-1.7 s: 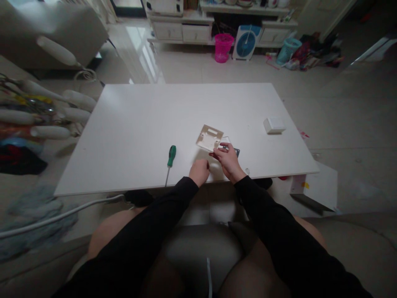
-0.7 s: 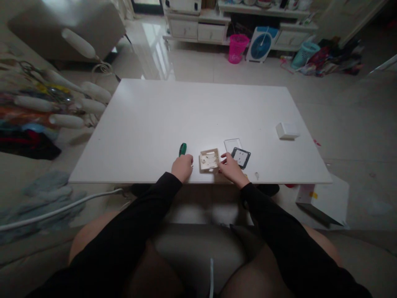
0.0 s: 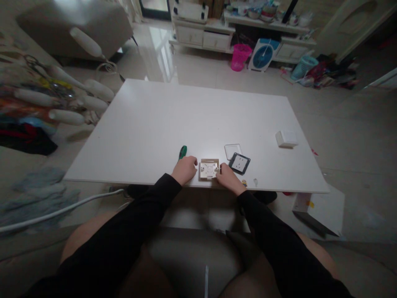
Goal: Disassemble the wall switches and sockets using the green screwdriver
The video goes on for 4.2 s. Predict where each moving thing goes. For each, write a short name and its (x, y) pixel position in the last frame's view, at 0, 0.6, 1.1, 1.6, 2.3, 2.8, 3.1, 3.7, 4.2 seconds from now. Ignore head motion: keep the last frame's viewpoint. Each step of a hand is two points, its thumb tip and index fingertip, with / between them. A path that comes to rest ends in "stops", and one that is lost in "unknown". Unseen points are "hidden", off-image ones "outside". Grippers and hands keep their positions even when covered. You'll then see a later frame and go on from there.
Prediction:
white socket panel with dark frame: (239, 163) (235, 161) (233, 165) (234, 166) (237, 155) (236, 156) (234, 158) (230, 160) (222, 163)
left hand: (193, 168)/(196, 166) (202, 170)/(198, 173) (196, 162)/(193, 164) (199, 170)/(204, 171) (204, 172)/(207, 174) (208, 179)/(214, 171) (199, 176)/(205, 160) (203, 182)/(208, 162) (217, 163)/(216, 160)
right hand: (219, 173)/(217, 171) (239, 167)/(239, 155) (236, 168)/(236, 161) (237, 166)/(235, 162) (238, 152)/(242, 149) (236, 153)/(239, 150) (235, 156)/(238, 151) (230, 158)/(232, 154) (223, 159)/(224, 155)

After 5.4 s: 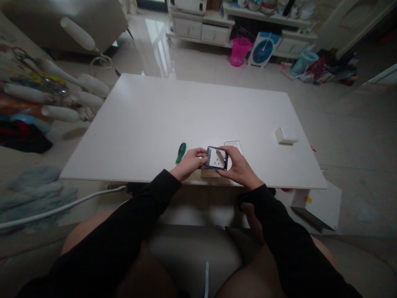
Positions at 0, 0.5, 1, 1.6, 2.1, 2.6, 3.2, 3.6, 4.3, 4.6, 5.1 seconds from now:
white socket panel with dark frame: (216, 158) (216, 155) (216, 155) (215, 157) (212, 166) stops
left hand: (208, 159)/(209, 155) (208, 157)/(208, 154) (209, 157)/(208, 153) (208, 157)/(208, 154) (199, 165)/(202, 156) (192, 169)/(198, 161) (199, 174)/(204, 163) (203, 176)/(205, 162) (203, 176)/(204, 162) (201, 177)/(204, 162) (199, 176)/(204, 162)
right hand: (219, 169)/(216, 150) (219, 167)/(220, 146) (218, 167)/(220, 145) (219, 167)/(219, 146) (217, 174)/(214, 156) (215, 177)/(212, 158) (213, 177)/(212, 159) (213, 177)/(210, 160) (213, 178)/(214, 161) stops

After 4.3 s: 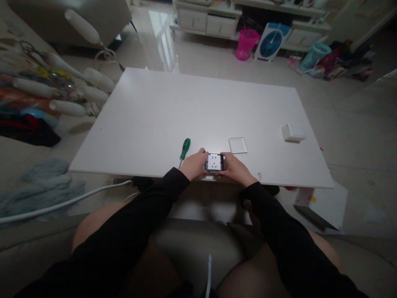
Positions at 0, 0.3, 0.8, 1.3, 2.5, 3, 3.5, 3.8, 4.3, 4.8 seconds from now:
green screwdriver: (184, 153) (184, 153) (184, 153) (184, 153) (184, 153) (192, 152) (175, 144) (149, 131) (128, 121) (154, 120)
small metal screw: hidden hidden hidden hidden (194, 164) (194, 164) (194, 164) (193, 164) (200, 161) (209, 158)
left hand: (207, 172)/(208, 159) (205, 173)/(208, 158) (203, 172)/(208, 158) (207, 172)/(208, 158) (187, 154)/(184, 146) (183, 158)/(182, 153) unknown
right hand: (217, 174)/(218, 157) (218, 173)/(218, 157) (217, 173)/(218, 156) (220, 173)/(218, 155) (225, 170)/(223, 151) (227, 167)/(225, 152) (206, 165)/(204, 163) (197, 163)/(195, 163) (202, 159)/(199, 158) (209, 158)/(210, 160)

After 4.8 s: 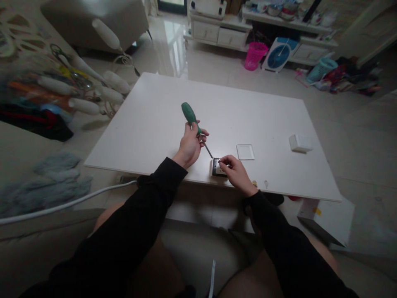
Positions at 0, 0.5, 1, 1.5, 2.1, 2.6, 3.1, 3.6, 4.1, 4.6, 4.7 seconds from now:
green screwdriver: (195, 127) (217, 133) (217, 133) (217, 133) (217, 133) (218, 134) (218, 134) (223, 138) (231, 145) (233, 140) (234, 137)
left hand: (195, 119)/(199, 122) (207, 127)/(210, 130) (208, 127)/(210, 130) (209, 127)/(211, 129) (210, 128)/(213, 129) (212, 128)/(214, 129) (212, 128)/(215, 128) (218, 134)/(219, 133) (226, 144)/(225, 141) stops
right hand: (219, 163)/(219, 164) (222, 166)/(222, 166) (221, 166)/(222, 167) (221, 166)/(222, 167) (220, 166)/(221, 167) (224, 176)/(227, 158) (226, 178)/(226, 159) (215, 180)/(216, 161) stops

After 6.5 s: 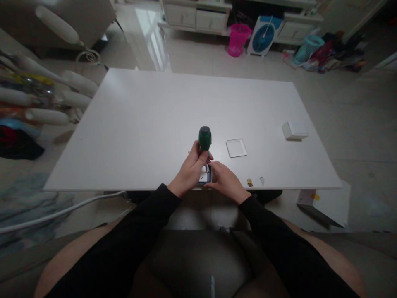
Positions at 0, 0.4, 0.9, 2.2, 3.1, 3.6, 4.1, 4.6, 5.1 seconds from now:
left hand: (209, 149)/(210, 148) (210, 150)/(211, 147) (212, 151)/(213, 149) (216, 159)/(216, 157) (216, 159)/(216, 153) (216, 159)/(216, 152) (209, 150)/(208, 146) stops
right hand: (206, 186)/(204, 164) (205, 186)/(205, 165) (206, 185)/(204, 165) (205, 185)/(204, 165) (205, 185)/(204, 164) (205, 185)/(204, 164) (210, 173)/(208, 173) stops

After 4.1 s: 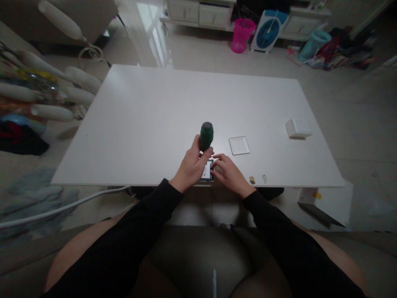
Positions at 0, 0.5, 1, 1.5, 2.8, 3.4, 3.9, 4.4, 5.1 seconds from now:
right hand: (212, 171)/(210, 170) (213, 171)/(209, 171) (212, 169)/(209, 169) (213, 169)/(209, 170) (213, 168)/(211, 171) (213, 168)/(211, 171) (214, 166)/(213, 168) (214, 168)/(213, 168) (207, 180)/(206, 163)

